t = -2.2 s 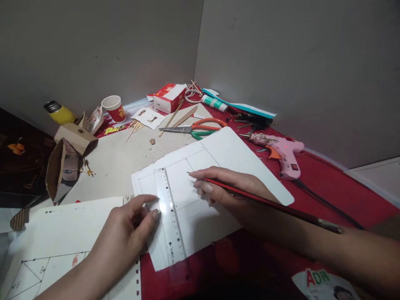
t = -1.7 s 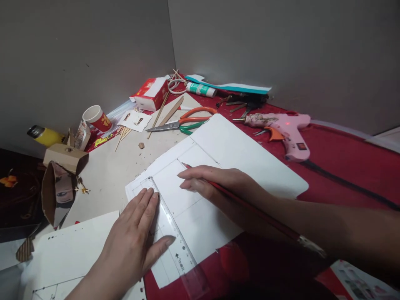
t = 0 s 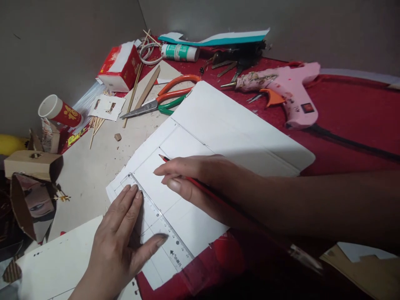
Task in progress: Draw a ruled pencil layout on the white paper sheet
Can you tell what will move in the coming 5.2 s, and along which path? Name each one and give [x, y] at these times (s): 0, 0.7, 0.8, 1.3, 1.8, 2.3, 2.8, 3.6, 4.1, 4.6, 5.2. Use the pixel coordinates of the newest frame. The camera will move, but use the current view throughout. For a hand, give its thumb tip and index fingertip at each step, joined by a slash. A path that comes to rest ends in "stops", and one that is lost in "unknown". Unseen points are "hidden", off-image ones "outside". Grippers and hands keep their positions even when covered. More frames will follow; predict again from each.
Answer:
red pencil: hidden [226, 205] [226, 205] [250, 174] [164, 169] [163, 171] [166, 171] [172, 177] [173, 186] [176, 195] [184, 206]
left hand: [157, 232]/[143, 194] [158, 231]/[144, 193] [159, 230]/[144, 193] [163, 235]/[142, 195] stops

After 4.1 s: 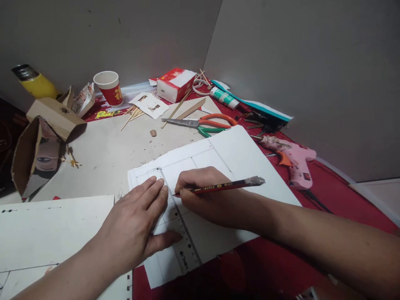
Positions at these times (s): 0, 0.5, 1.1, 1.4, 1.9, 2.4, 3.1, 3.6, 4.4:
red pencil: [216, 187] [220, 195] [224, 207] [256, 193] [261, 192] [200, 166] [198, 165] [200, 165] [308, 206]
clear plastic ruler: [174, 223] [174, 223] [175, 224] [173, 224] [166, 226] [170, 224] [171, 224] [171, 224] [163, 226]
left hand: [178, 233]/[170, 191] [177, 234]/[168, 190] [176, 231]/[168, 190] [176, 232]/[165, 191] [164, 223]/[164, 196] [164, 223]/[164, 186] [163, 221]/[167, 185] [163, 221]/[166, 186] [160, 223]/[157, 192]
right hand: [184, 191]/[184, 202] [187, 201]/[195, 213] [193, 215]/[203, 222] [197, 201]/[200, 218] [196, 192]/[193, 192] [166, 172]/[170, 176] [166, 172]/[171, 175] [168, 175]/[173, 177] [212, 186]/[209, 183]

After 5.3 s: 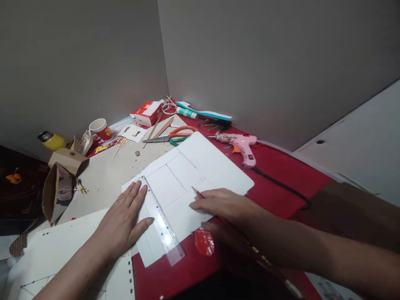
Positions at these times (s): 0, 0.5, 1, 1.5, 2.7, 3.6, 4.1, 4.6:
red pencil: [241, 236] [239, 244] [216, 153] [227, 123] [185, 128] [200, 177] hidden hidden
clear plastic ruler: [159, 218] [156, 213] [159, 213] [154, 223] [111, 194] [165, 159] hidden hidden
white paper sheet with pencil lines: [186, 190] [186, 190] [186, 189] [195, 192] [179, 174] [181, 158] stops
perforated paper with truss drawing: [69, 262] [69, 262] [69, 262] [69, 262] [69, 262] outside [73, 277] [115, 231]
left hand: [147, 218]/[146, 188] [147, 217]/[142, 187] [137, 190]/[133, 179] [137, 184]/[134, 177] [59, 176]/[65, 175] [88, 220]/[91, 213] [65, 218]/[64, 214] [85, 180]/[83, 176]
right hand: [206, 221]/[190, 208] [205, 227]/[189, 208] [202, 153]/[202, 139] [191, 135]/[185, 131] [170, 130]/[171, 125] [173, 177]/[169, 161] unknown

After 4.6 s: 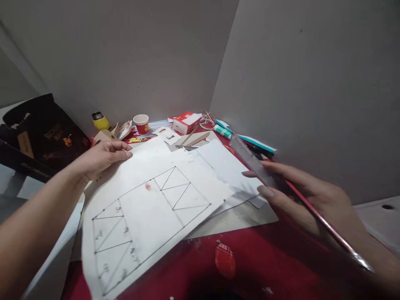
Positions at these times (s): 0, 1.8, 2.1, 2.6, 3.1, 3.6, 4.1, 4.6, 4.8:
red pencil: hidden [226, 197] [225, 199] [226, 193] [236, 190] [243, 189] [252, 187] [234, 190] [230, 193]
clear plastic ruler: hidden [195, 181] [192, 184] [187, 179] [189, 177] [190, 173] [195, 169] [190, 179] [190, 184]
perforated paper with truss drawing: [147, 212] [164, 202] stops

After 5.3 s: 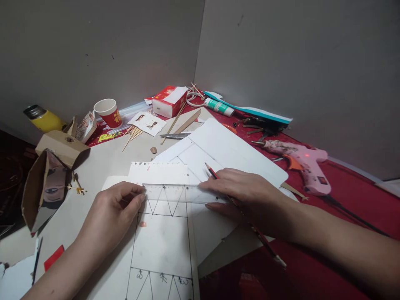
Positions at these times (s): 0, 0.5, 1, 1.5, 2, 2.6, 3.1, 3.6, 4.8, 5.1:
red pencil: [241, 211] [237, 208] [238, 208] [240, 210] [245, 214] [245, 214] [246, 214] [250, 214] [276, 211] [337, 188]
clear plastic ruler: [186, 193] [184, 193] [183, 193] [182, 192] [183, 193] [182, 194] [183, 192] [183, 193] [186, 194] [203, 148]
left hand: [145, 194]/[146, 195] [151, 234]/[167, 203] [169, 233]/[170, 203] [169, 235]/[170, 204] [169, 233]/[170, 204] [168, 234]/[170, 204] [172, 233]/[171, 204] [165, 228]/[164, 206] [143, 183]/[140, 183] [138, 211]/[140, 193]
right hand: [209, 200]/[202, 195] [206, 203]/[202, 194] [210, 199]/[204, 194] [213, 193]/[206, 197] [225, 198]/[206, 197] [220, 196]/[204, 197] [226, 199]/[206, 197] [233, 204]/[209, 200] [222, 191]/[212, 190] [246, 157]/[233, 149]

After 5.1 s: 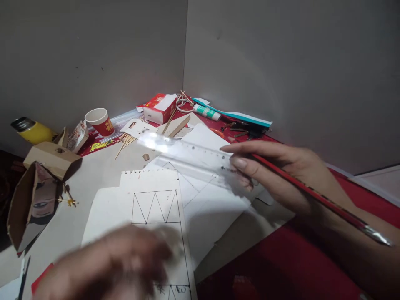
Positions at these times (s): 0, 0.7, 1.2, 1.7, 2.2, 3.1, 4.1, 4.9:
red pencil: [306, 188] [338, 160] [386, 196] [313, 219] [277, 224] [273, 228] [277, 223] [283, 223]
clear plastic ruler: [191, 155] [218, 109] [226, 161] [222, 176] [216, 178] [218, 178] [223, 178] [224, 180]
right hand: [229, 162]/[218, 154] [258, 135]/[261, 118] [260, 162]/[252, 156] [257, 186]/[248, 189] [251, 194]/[244, 201] [247, 200]/[248, 202] [255, 201]/[244, 194] [256, 207]/[249, 189]

